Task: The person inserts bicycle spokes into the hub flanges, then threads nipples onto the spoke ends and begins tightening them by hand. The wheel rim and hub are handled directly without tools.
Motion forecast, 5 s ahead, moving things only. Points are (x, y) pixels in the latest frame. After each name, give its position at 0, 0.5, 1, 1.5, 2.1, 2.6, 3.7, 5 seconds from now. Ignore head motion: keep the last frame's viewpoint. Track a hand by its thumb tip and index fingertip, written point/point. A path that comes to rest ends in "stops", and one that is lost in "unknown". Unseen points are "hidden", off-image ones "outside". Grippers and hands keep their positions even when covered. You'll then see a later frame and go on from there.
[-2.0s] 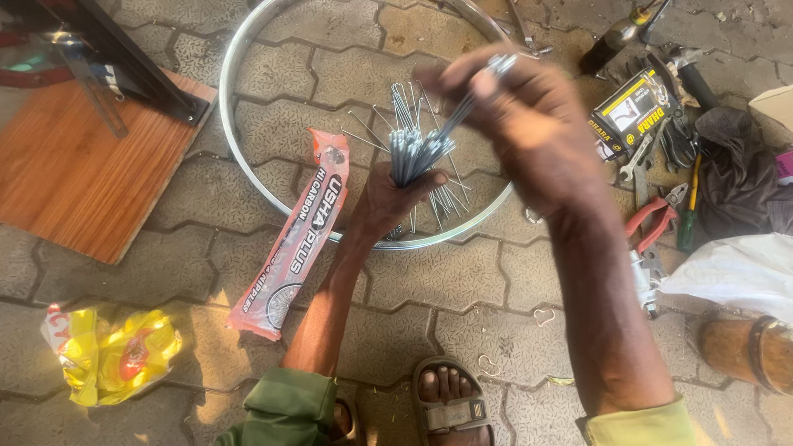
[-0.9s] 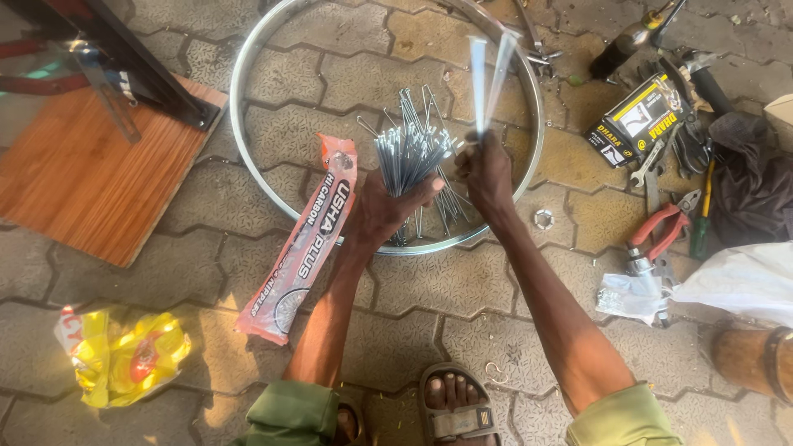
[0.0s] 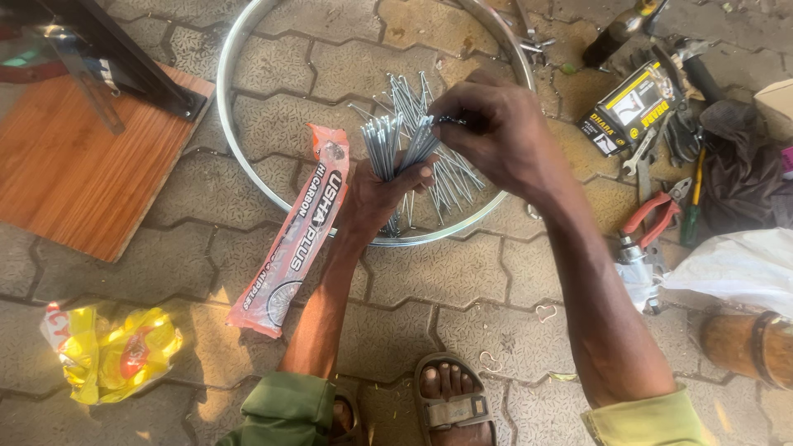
large bundle of silver spokes: (396, 151) (392, 149) (388, 149) (394, 147) (380, 143) (378, 146) (382, 149) (407, 163)
small bunch of silver spokes: (421, 142) (442, 124) (447, 127) (462, 120) (519, 125) hidden hidden hidden
small bunch of silver spokes: hidden hidden hidden hidden hidden hidden (444, 123) (465, 121)
left hand: (429, 169)/(430, 159) (419, 164)/(425, 160) (425, 169)/(426, 160) (426, 171)/(431, 163) (410, 162)/(413, 157) (409, 164)/(411, 157) (417, 167)/(415, 158) (448, 193)/(422, 198)
right hand: (435, 127)/(432, 120) (502, 79)/(500, 62) (485, 83)/(481, 74) (483, 87)/(474, 85) (543, 101)/(506, 114) (447, 132)/(446, 114) (458, 113)/(467, 78) (433, 153)/(407, 131)

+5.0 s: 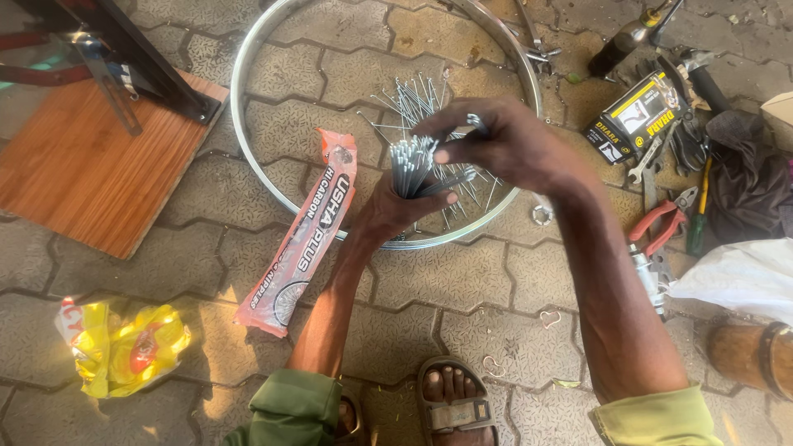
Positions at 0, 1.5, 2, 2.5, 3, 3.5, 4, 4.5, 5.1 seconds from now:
large bundle of silver spokes: (413, 168) (415, 158) (418, 157) (409, 163) (388, 154) (408, 149) (407, 147) (420, 153) (422, 160)
small bunch of silver spokes: (471, 128) (532, 125) (536, 132) (569, 142) (626, 128) (477, 228) (422, 192) (504, 88) (419, 113)
left hand: (453, 198)/(427, 203) (433, 174)/(449, 169) (434, 174)/(446, 168) (433, 177)/(443, 187) (430, 166)/(414, 190) (435, 160)/(423, 179) (434, 164)/(426, 171) (448, 169)/(422, 190) (448, 177)/(431, 191)
right hand: (439, 158)/(414, 136) (476, 122)/(483, 108) (490, 99)/(495, 92) (577, 58)/(588, 46) (780, 63)/(739, 66) (472, 222)/(464, 231) (434, 203)/(421, 218) (473, 119)/(468, 111) (437, 147)/(438, 149)

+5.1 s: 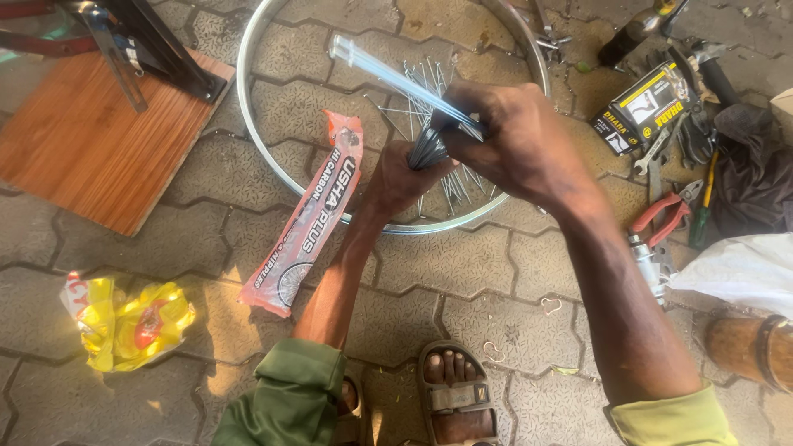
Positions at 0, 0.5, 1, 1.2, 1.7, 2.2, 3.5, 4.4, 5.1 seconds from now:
large bundle of silver spokes: (428, 146) (427, 139) (428, 139) (426, 138) (426, 136) (426, 137) (652, 154) (454, 137) (435, 144)
pink Usha Plus spoke packet: (311, 217) (311, 217) (311, 217) (311, 217) (311, 217) (311, 217) (311, 217) (303, 214) (194, 227)
small bunch of silver spokes: (428, 97) (538, 81) (534, 78) (658, 81) (504, 104) (590, 84) hidden hidden hidden
left hand: (453, 164)/(436, 177) (448, 161)/(431, 175) (449, 158)/(428, 177) (446, 159)/(435, 169) (444, 160)/(432, 169) (445, 159)/(433, 168) (473, 223)/(482, 218) (336, 168)/(309, 139) (166, 180)/(117, 169)
right hand: (444, 131)/(445, 134) (472, 96)/(474, 78) (486, 73)/(476, 74) (631, 55)/(625, 52) (462, 122)/(464, 122) (552, 68)/(552, 85) (648, 138)/(633, 118) (438, 151)/(448, 141) (617, 277)/(638, 261)

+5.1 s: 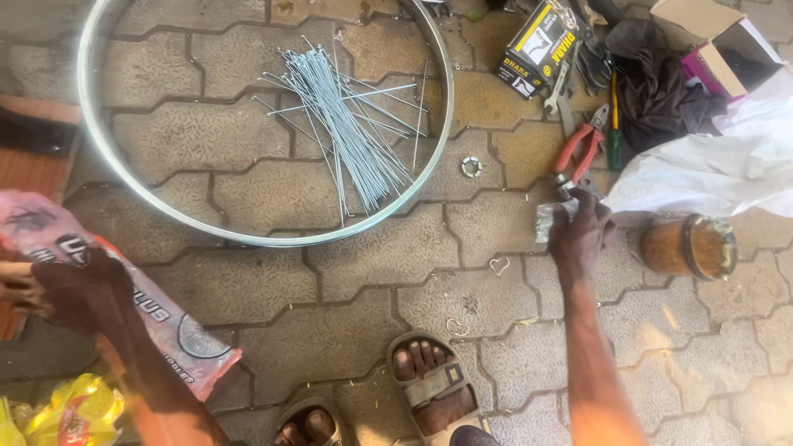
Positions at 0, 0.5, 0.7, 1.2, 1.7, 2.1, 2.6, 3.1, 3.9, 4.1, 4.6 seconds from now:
pink Usha Plus spoke packet: (111, 291) (124, 265) (138, 277) stops
silver bicycle hub: (571, 201) (578, 197) (607, 173) (269, 201) (240, 153) (221, 145) (236, 119) (219, 151) (229, 172) (221, 168) (225, 179)
small bunch of silver spokes: hidden hidden hidden hidden (351, 78) (469, 103) (429, 131) outside outside outside outside
left hand: (61, 248)/outside (160, 195)/(128, 176) (230, 156)/(247, 156) (269, 168)/(277, 178) (285, 146)/(271, 140) (288, 130)/(283, 119) (289, 100)/(292, 97) (305, 110)/(312, 95) (311, 118)/(329, 114) (294, 116)/(317, 110) (302, 121)/(326, 106)
right hand: (557, 211)/(572, 192) (565, 192)/(577, 196) (591, 178)/(600, 176) (361, 111)/(372, 109) (351, 78)/(355, 83) (441, 109)/(436, 104) (394, 153)/(383, 135) outside outside outside outside

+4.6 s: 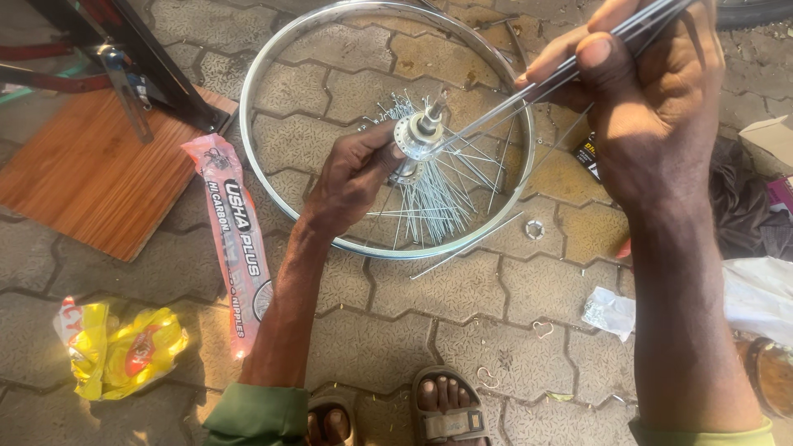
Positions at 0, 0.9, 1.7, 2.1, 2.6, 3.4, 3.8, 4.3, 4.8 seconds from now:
silver bicycle hub: (415, 142) (412, 114) (421, 126) (422, 125) (424, 127) (335, 84) (365, 67) (387, 76) (401, 75)
small bunch of silver spokes: (564, 74) (546, 47) (516, 64) (522, 72) (496, 70) hidden hidden hidden hidden
small bunch of silver spokes: hidden hidden hidden hidden hidden hidden (522, 109) (580, 68) (496, 59)
left hand: (402, 149)/(423, 143) (408, 127)/(404, 111) (411, 141)/(410, 123) (414, 141)/(411, 120) (420, 141)/(412, 122) (338, 100)/(320, 79) (368, 85)/(356, 59) (386, 88)/(378, 69) (400, 93)/(391, 70)
right hand: (602, 39)/(590, 41) outside/(569, 28) (529, 73)/(497, 68) (606, 3)/outside (499, 45)/(491, 46) (413, 177)/(413, 175) (492, 160)/(488, 149) (572, 70)/(573, 47) (525, 49)/(518, 34)

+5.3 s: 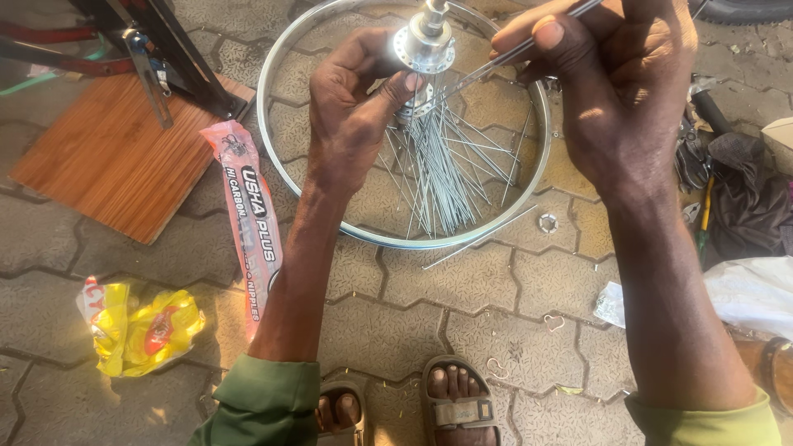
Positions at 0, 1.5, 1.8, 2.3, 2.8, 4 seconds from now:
silver bicycle hub: (421, 62) (387, 56) (404, 56) (415, 60) (419, 63) (424, 66)
small bunch of silver spokes: hidden (428, 177) (531, 85) (573, 49) (551, 51) hidden
left hand: (419, 78)/(412, 53) (383, 71)/(377, 42) (400, 73)/(400, 36) (410, 75)/(414, 43) (412, 80)/(415, 52) (408, 76)/(424, 48)
right hand: (562, 38)/(560, 5) (421, 169)/(417, 156) (490, 123)/(483, 107) (589, 21)/(584, 23) (573, 22)/(567, 3) (507, 54)/(502, 53)

